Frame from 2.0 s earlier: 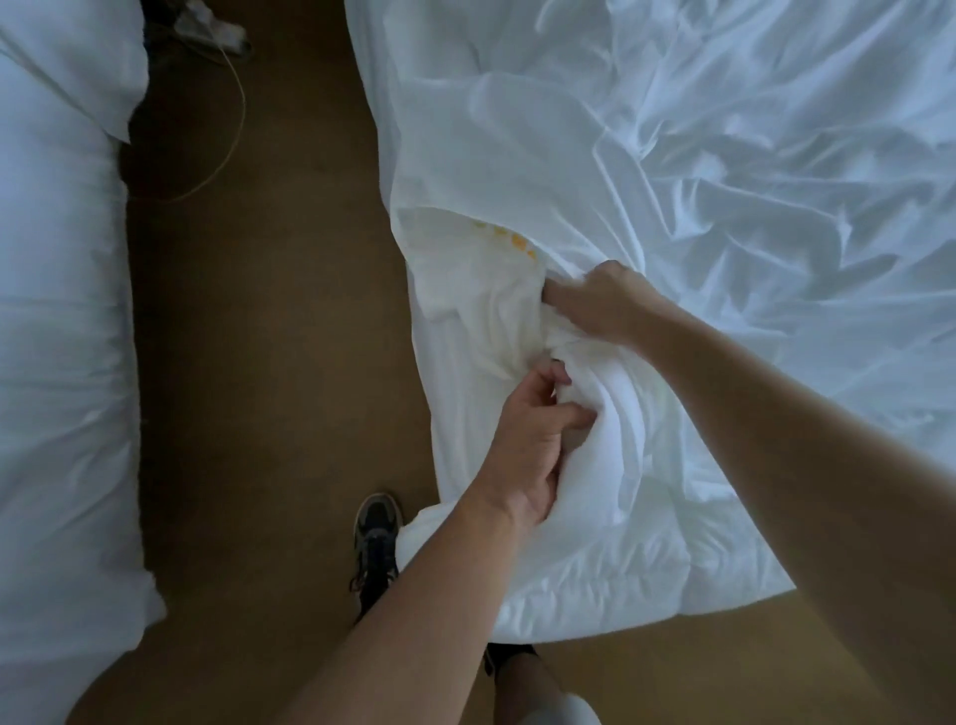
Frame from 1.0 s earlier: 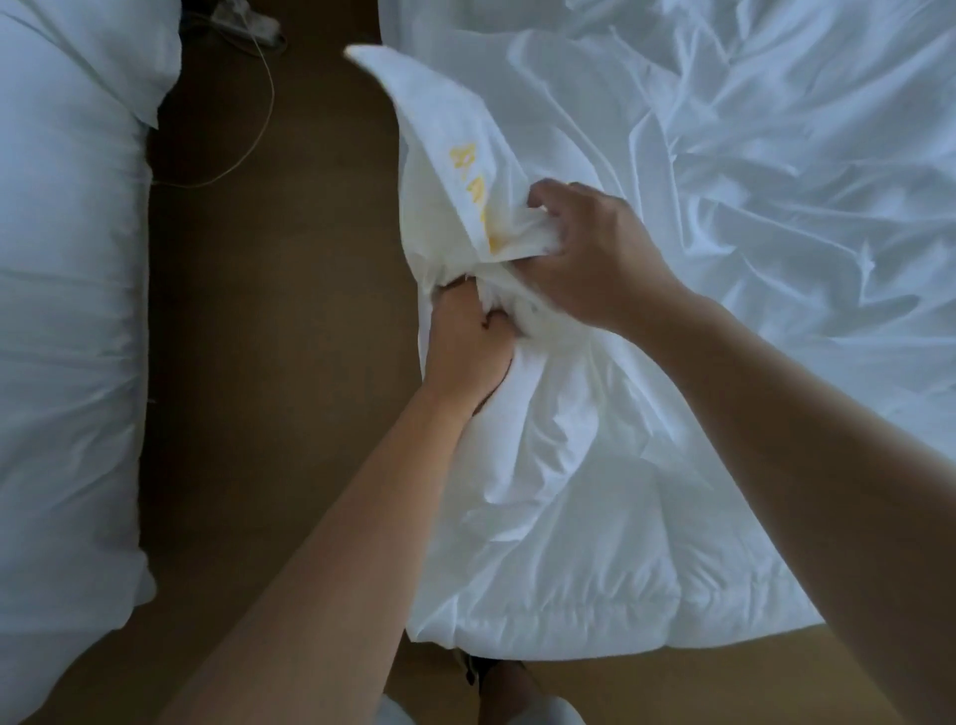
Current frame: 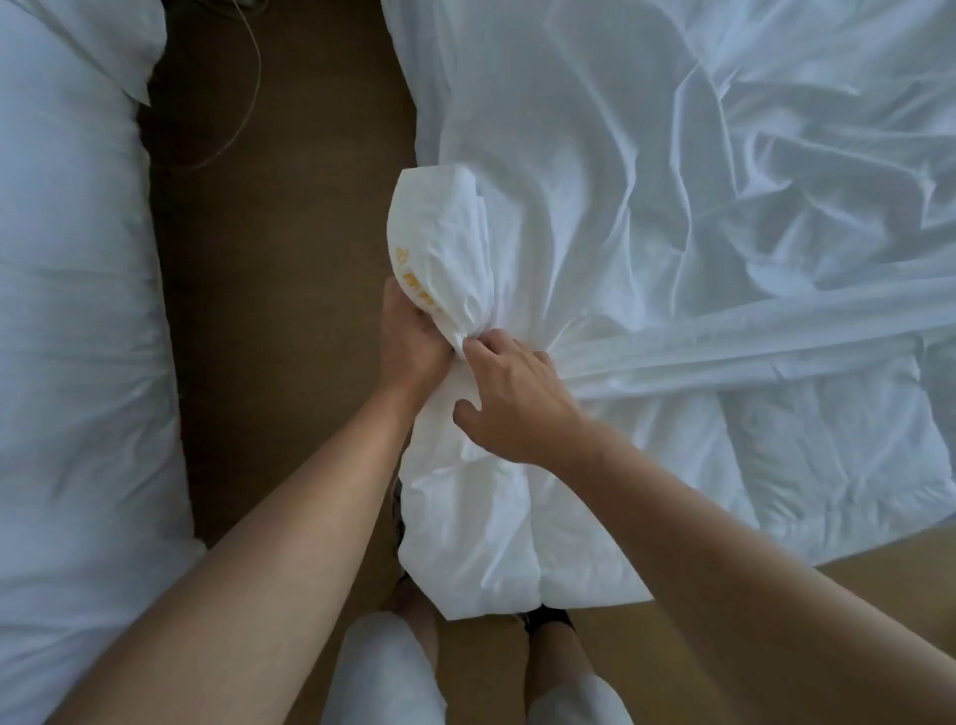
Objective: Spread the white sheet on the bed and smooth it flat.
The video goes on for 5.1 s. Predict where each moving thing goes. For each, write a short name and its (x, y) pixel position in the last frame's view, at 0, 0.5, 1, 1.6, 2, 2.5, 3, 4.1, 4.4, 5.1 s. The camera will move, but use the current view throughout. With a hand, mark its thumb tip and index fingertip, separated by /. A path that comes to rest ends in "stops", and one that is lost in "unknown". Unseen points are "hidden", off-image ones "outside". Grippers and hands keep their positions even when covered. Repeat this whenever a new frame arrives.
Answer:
white sheet (duvet cover): (687, 187) (678, 200) (646, 190) (661, 203) (648, 253) (673, 295) (653, 344) (671, 376) (701, 346) (775, 328)
white quilted duvet: (687, 463) (668, 453) (667, 419) (692, 474) (686, 471) (750, 507) (759, 541) (791, 626) outside outside
left hand: (462, 301)/(453, 293) (437, 324)/(451, 308) (428, 350)/(422, 388) (437, 420)/(445, 428) (442, 436)/(432, 415) (468, 460)/(477, 479) (473, 494)/(477, 507) (560, 588)/(547, 588) (539, 493)/(531, 448) (626, 590)/(647, 540)
right hand: (461, 404)/(467, 374) (471, 328)/(517, 336) (502, 309)/(499, 307) (505, 403)/(523, 414) (469, 412)/(491, 368) (520, 540)/(573, 466) (522, 525)/(577, 460) (573, 666)/(589, 638) (590, 530)/(616, 505) (694, 542)/(707, 527)

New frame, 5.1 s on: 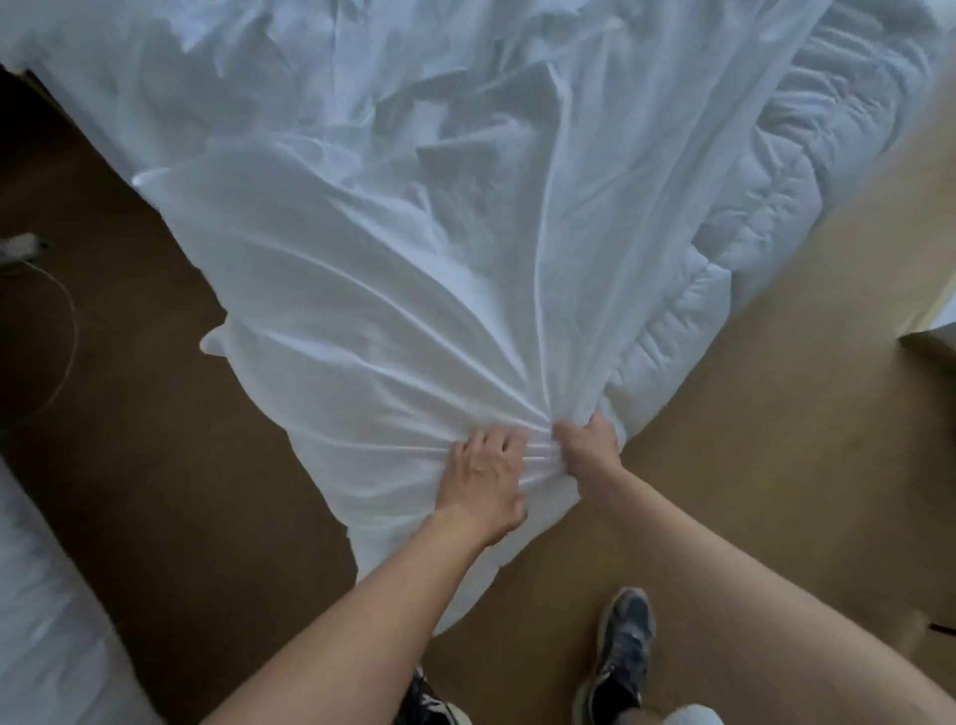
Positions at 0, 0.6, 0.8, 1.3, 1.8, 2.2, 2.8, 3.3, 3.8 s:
white sheet (duvet cover): (433, 224) (645, 105) (690, 66) outside outside outside outside outside outside
left hand: (521, 495)/(517, 446) (709, 285)/(705, 278) (758, 310)/(743, 296) (815, 148)/(798, 141) outside outside outside/(905, 7) outside outside
right hand: (556, 423)/(565, 408) (726, 273)/(724, 274) (773, 131)/(763, 147) outside/(836, 3) outside outside outside/(830, 5) outside/(862, 14) (932, 8)/(925, 18)

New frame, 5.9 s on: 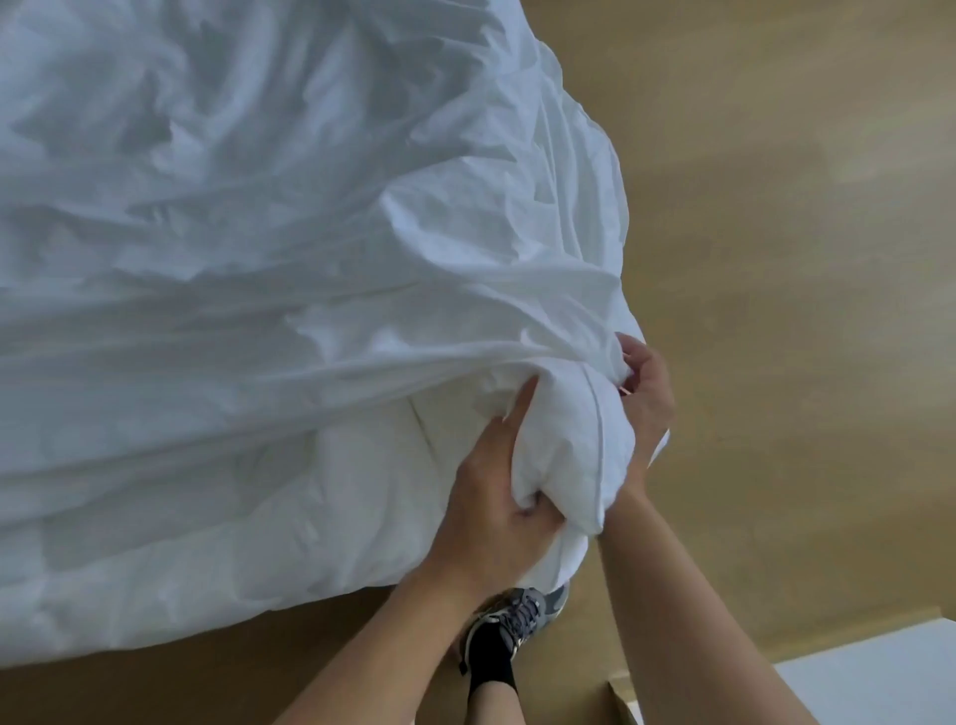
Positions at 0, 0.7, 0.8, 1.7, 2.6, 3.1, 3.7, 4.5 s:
white sheet (duvet cover): (299, 224) (277, 144) (279, 141) (232, 92) (152, 9) (235, 79) (304, 126) (335, 186)
white quilted duvet: (373, 493) (372, 436) (366, 429) (351, 369) (263, 272) (329, 279) (308, 332) (333, 480)
left hand: (575, 480)/(538, 382) (372, 235)/(356, 236) (360, 239)/(347, 235) (344, 222)/(342, 236) (290, 150)/(283, 67) (436, 167)/(448, 140) (525, 238)/(527, 272) (543, 359)/(568, 418)
right hand: (598, 364)/(609, 341) (569, 246)/(554, 213) (568, 271)/(584, 254) (421, 221)/(422, 240) (449, 106)/(401, 94) (460, 196)/(448, 181) (577, 272)/(576, 272) (631, 329)/(617, 313)

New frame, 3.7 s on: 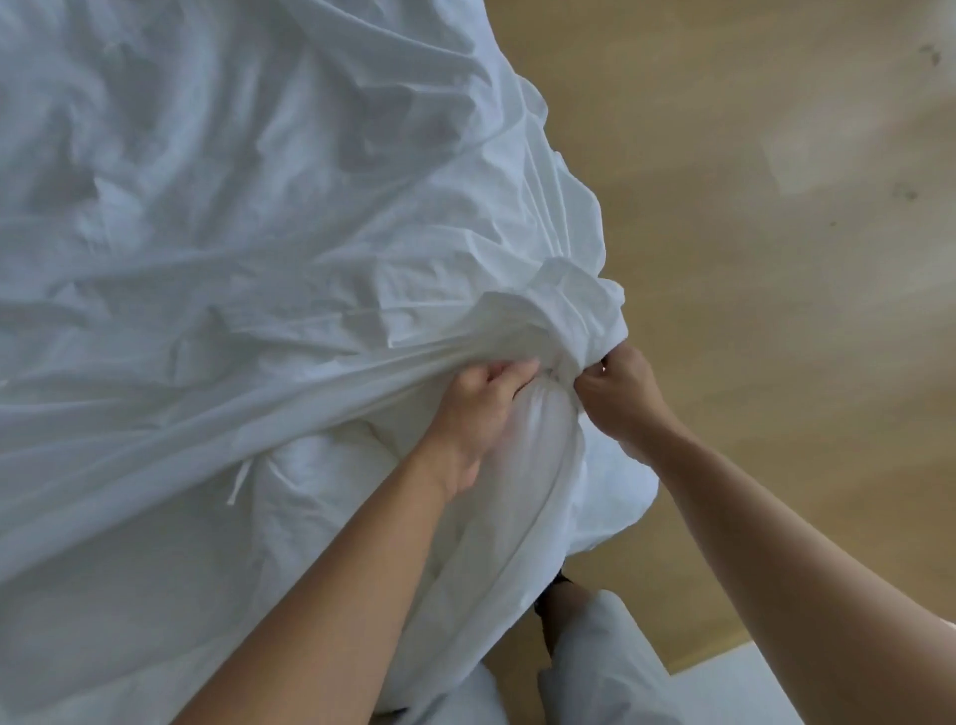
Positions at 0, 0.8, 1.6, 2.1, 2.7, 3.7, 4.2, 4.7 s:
white sheet (duvet cover): (284, 224) (323, 287) (310, 317) (162, 296) outside (14, 136) (13, 157) outside
white quilted duvet: (329, 508) (366, 656) (308, 612) (225, 645) (145, 354) (104, 442) (104, 449) (72, 459)
left hand: (541, 355)/(540, 380) (568, 487)/(590, 532) (511, 418)/(502, 396) (362, 415)/(394, 421) (143, 115)/(104, 111) (250, 349)/(251, 335) (208, 367)/(211, 349) (195, 481)/(223, 508)
right hand: (587, 371)/(587, 374) (632, 409)/(619, 394) (603, 444)/(598, 436) (475, 369)/(483, 374) (244, 136)/(235, 118) (249, 156)/(260, 157) (253, 158)/(262, 164) (233, 165)/(245, 158)

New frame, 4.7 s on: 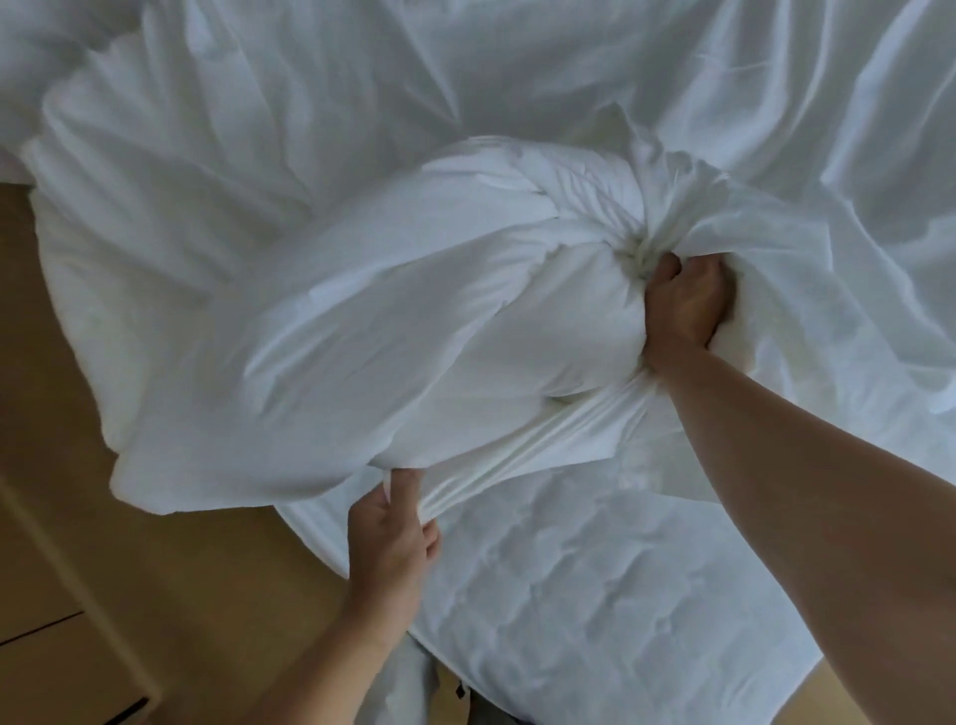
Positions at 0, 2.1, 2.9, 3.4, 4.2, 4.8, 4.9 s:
white sheet (duvet cover): (508, 105) (422, 204) hidden hidden (331, 260) (453, 195) (460, 185)
white quilted duvet: (373, 329) (398, 361) hidden hidden (317, 450) stops
left hand: (417, 458)/(414, 510) (403, 449)/(408, 444) unknown
right hand: (679, 252)/(690, 247) (684, 353)/(701, 350) unknown

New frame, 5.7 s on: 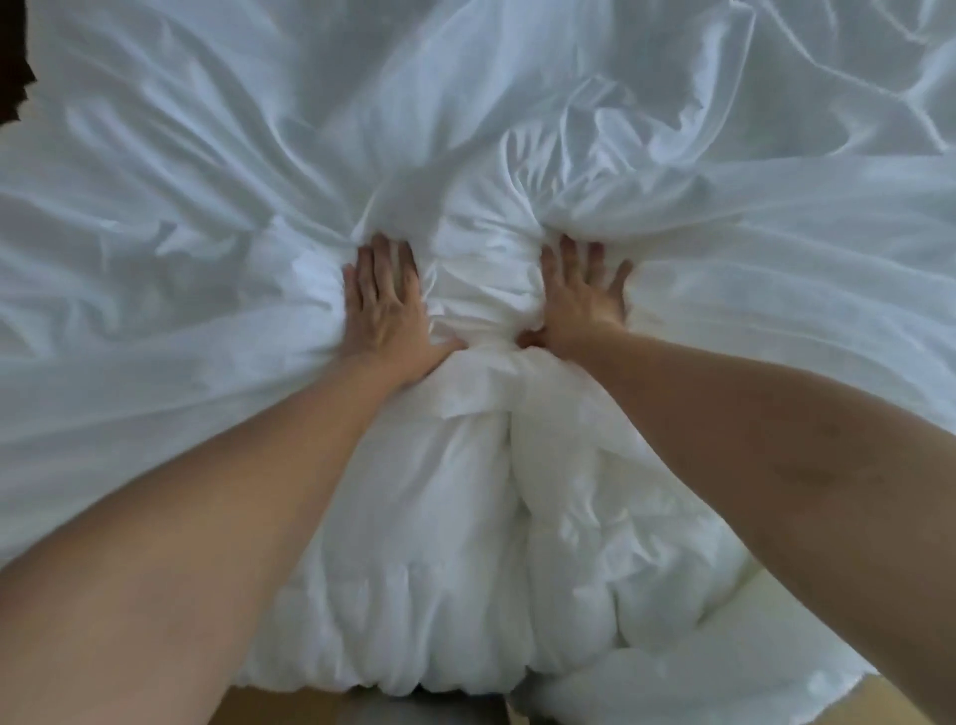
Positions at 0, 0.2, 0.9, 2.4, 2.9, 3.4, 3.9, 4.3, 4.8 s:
white sheet (duvet cover): (493, 179) (463, 207) (383, 378) (61, 542) outside outside outside outside outside
white quilted duvet: (493, 538) (493, 538) (493, 538) (493, 538) (493, 538) (493, 538) (376, 472) (396, 436) (435, 443)
left hand: (469, 342)/(395, 246) (457, 384)/(420, 292) (274, 566)/(280, 525) outside outside outside outside outside outside
right hand: (518, 337)/(556, 246) (503, 321)/(517, 245) (424, 647)/(453, 609) outside/(9, 603) outside outside outside outside (22, 492)/(15, 456)

